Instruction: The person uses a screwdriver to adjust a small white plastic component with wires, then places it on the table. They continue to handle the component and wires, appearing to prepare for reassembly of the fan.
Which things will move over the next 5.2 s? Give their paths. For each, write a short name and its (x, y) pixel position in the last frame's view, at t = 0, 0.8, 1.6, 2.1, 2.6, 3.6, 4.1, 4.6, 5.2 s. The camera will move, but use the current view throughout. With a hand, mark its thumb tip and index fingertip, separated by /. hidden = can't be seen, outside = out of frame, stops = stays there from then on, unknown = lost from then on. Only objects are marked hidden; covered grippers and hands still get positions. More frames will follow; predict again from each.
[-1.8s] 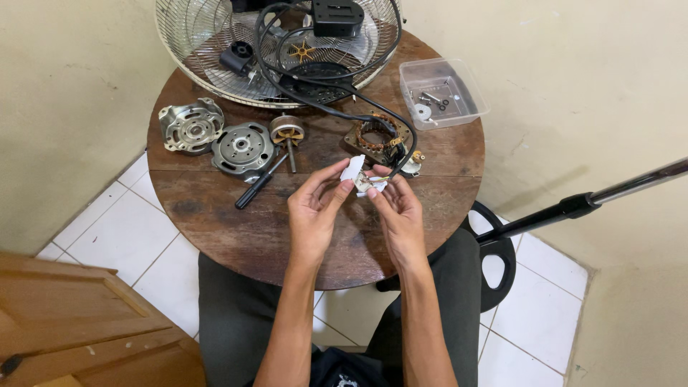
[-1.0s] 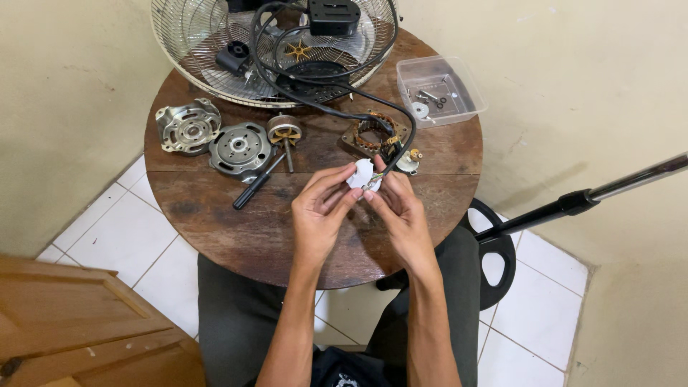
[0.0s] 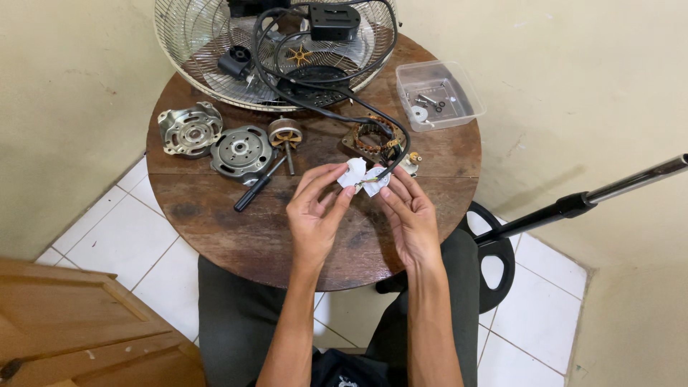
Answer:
white plastic plug casing half: (351, 172) (364, 182) (359, 175) (358, 173) (358, 174) (355, 174) (362, 176) (346, 175) (350, 193)
white plastic plug casing half: (375, 181) (382, 174) (373, 182) (375, 179) (372, 184) (372, 187) (382, 184) (367, 187) (353, 203)
two-pin plug insert on black power cord: (358, 186) hidden (364, 188) (365, 185) (364, 187) (361, 190) (356, 190) (351, 190) (335, 201)
left hand: (351, 191)/(345, 166) (363, 202)/(361, 176) (359, 193)/(355, 167) (350, 189)/(349, 168) (354, 191)/(349, 169) (355, 191)/(345, 161) (360, 194)/(351, 172) (346, 189)/(337, 165) (348, 204)/(346, 182)
right hand: (385, 191)/(391, 164) (384, 185)/(394, 161) (371, 197)/(381, 163) (368, 197)/(385, 162) (376, 192)/(397, 158) (365, 196)/(372, 171) (372, 189)/(379, 170) (369, 195)/(369, 166) (356, 205)/(383, 182)

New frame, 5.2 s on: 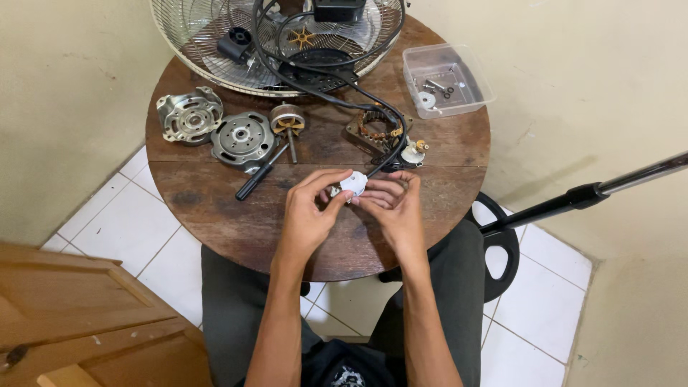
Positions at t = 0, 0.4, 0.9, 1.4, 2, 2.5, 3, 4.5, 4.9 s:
white plastic plug casing half: (354, 183) (350, 183) (334, 182) (327, 173) stops
white plastic plug casing half: (356, 192) (358, 194) (350, 190) (345, 186) (353, 203) stops
two-pin plug insert on black power cord: (338, 190) (349, 202) (347, 200) (355, 199) (348, 201) (346, 201) stops
left hand: (350, 194)/(349, 171) (348, 197)/(347, 166) (318, 177)/(322, 174) (349, 218)/(357, 189) (347, 213)/(349, 188) (349, 213)/(348, 196) (344, 210)/(341, 187) (344, 206)/(343, 190) (343, 206)/(346, 189)
right hand: (359, 195)/(386, 171) (361, 205)/(368, 179) (360, 205)/(360, 186) (366, 204)/(364, 191) (353, 221)/(360, 195) (352, 220)/(350, 192) (349, 226)/(354, 197) (357, 218)/(358, 196) (357, 221)/(358, 197)

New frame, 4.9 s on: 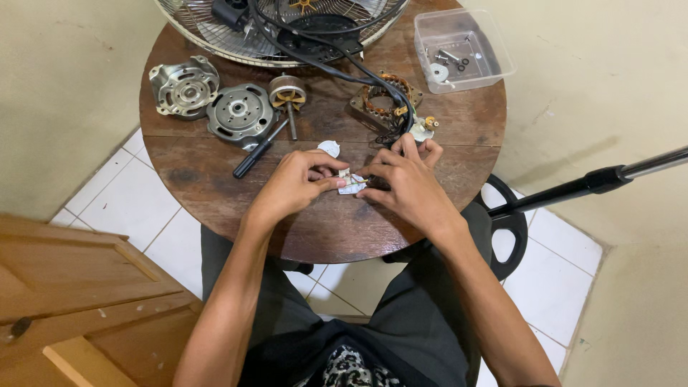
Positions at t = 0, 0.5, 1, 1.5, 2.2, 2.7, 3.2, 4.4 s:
white plastic plug casing half: (353, 186) (354, 184) (355, 184) (356, 184) (355, 186) (357, 186) (357, 185) (363, 164)
left hand: (346, 185)/(349, 167) (347, 188)/(345, 170) (343, 190)/(344, 170) (344, 189)/(345, 170) (344, 188)/(345, 169) (350, 194)/(352, 173) (347, 191)/(349, 165) (345, 190)/(334, 160)
right hand: (360, 201)/(361, 175) (358, 200)/(360, 175) (356, 202)/(352, 166) (359, 201)/(355, 177) (356, 203)/(355, 163) (359, 201)/(355, 161) (359, 204)/(353, 169) (365, 191)/(362, 152)

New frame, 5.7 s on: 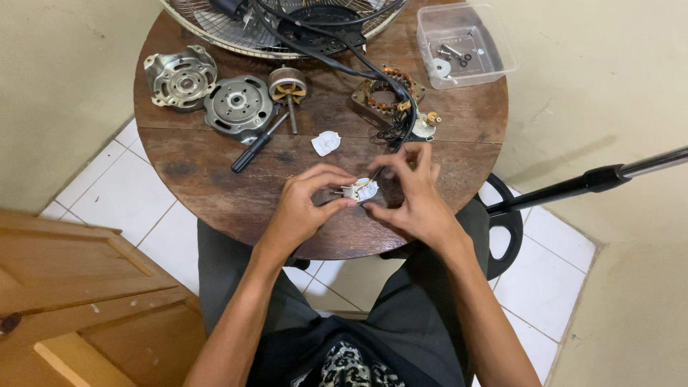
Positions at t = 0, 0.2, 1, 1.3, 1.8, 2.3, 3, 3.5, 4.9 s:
left hand: (356, 205)/(355, 179) (353, 207)/(351, 184) (349, 201)/(348, 189) (351, 202)/(349, 192) (356, 202)/(352, 192) (352, 198)/(349, 189) stops
right hand: (369, 212)/(375, 168) (362, 207)/(392, 168) (356, 213)/(399, 173) (359, 207)/(399, 171) (362, 206)/(403, 181) (363, 207)/(404, 182) (363, 208)/(403, 184) (360, 211)/(397, 178) (375, 200)/(374, 190)

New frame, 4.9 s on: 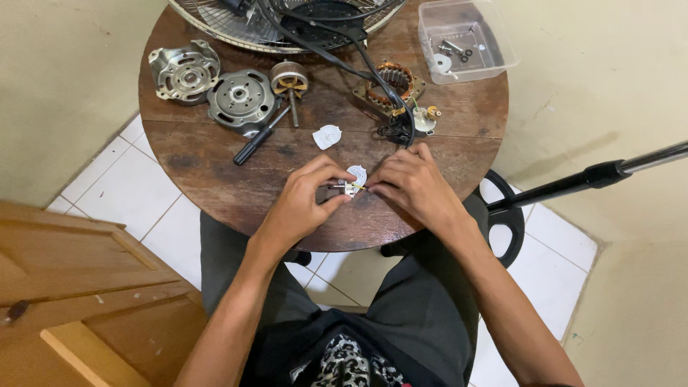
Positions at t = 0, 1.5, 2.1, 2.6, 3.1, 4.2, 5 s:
white plastic plug casing half: (357, 174) (359, 162) (358, 164) (357, 169) (361, 166) (359, 165) (375, 170)
two-pin plug insert on black power cord: (350, 188) (340, 169) (343, 166) (342, 172) (349, 170) (350, 168) (368, 181)
left hand: (349, 203)/(351, 179) (338, 187)/(338, 157) (341, 182)/(340, 155) (337, 170)/(339, 164) (345, 181)/(342, 164) (347, 173)/(344, 170) (363, 194)/(367, 169)
right hand: (374, 194)/(372, 184) (350, 189)/(347, 147) (356, 188)/(349, 152) (355, 189)/(349, 155) (356, 186)/(357, 155) (361, 187)/(362, 157) (376, 182)/(395, 169)

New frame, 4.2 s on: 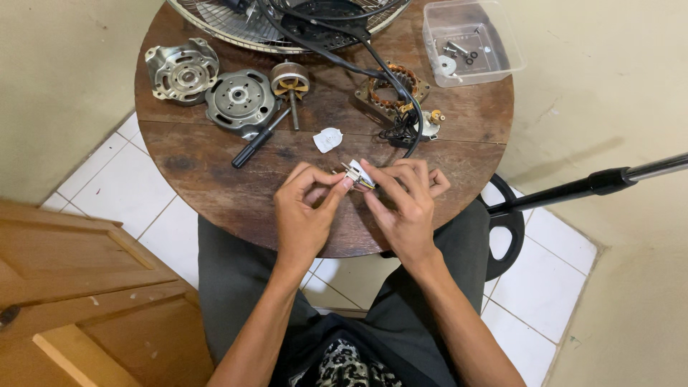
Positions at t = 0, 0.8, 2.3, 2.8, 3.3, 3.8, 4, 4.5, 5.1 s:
white plastic plug casing half: (361, 172) (379, 178) (381, 167) (369, 174) (374, 175) (366, 189) (366, 189) (364, 187) (356, 188)
two-pin plug insert on black power cord: (353, 175) (371, 190) (369, 175) (356, 173) (351, 172) (354, 173) (354, 169) (352, 185) (347, 186)
left hand: (349, 180)/(346, 178) (366, 205)/(371, 180) (365, 189)/(365, 166) (354, 177)/(352, 160) (349, 175)/(347, 160) (356, 176)/(350, 158) (353, 173)/(351, 158) (353, 199)/(356, 171) (351, 197)/(351, 175)
right hand: (363, 195)/(365, 164) (379, 190)/(399, 178) (380, 193)/(389, 162) (373, 193)/(372, 160) (371, 193)/(373, 165) (383, 191)/(373, 175) (375, 206)/(369, 167) (364, 205)/(367, 177) (386, 188)/(380, 178)

